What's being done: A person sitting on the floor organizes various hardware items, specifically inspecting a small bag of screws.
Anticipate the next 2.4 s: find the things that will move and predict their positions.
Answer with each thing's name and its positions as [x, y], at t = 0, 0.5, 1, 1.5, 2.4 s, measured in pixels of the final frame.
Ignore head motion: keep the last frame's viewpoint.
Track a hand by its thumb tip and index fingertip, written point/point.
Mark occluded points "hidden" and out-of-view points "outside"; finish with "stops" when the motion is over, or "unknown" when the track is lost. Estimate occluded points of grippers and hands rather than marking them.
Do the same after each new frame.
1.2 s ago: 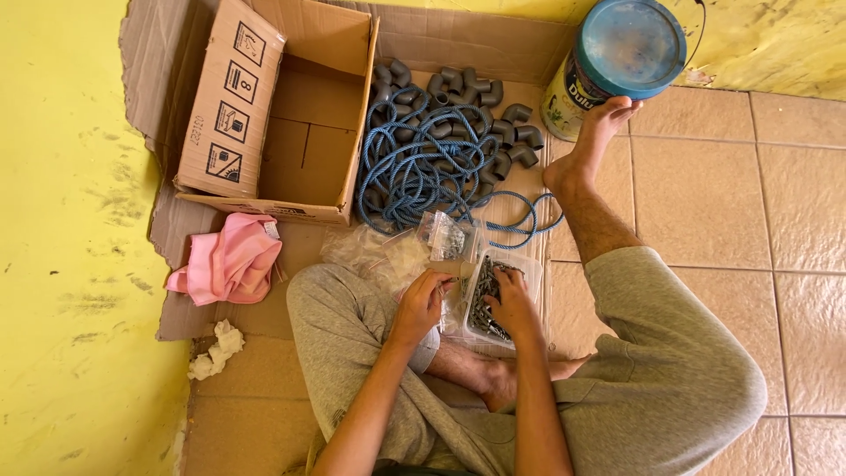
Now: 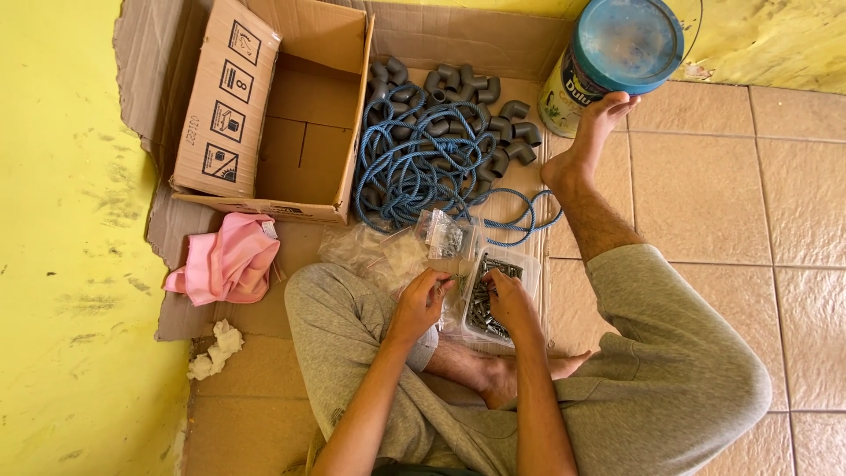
small metal screw: hidden hidden [494, 278] [490, 286] [477, 267]
right hand: [492, 294]/[485, 283] [487, 294]/[486, 277] [494, 294]/[492, 278] [488, 291]/[491, 290] [482, 275]/[481, 266]

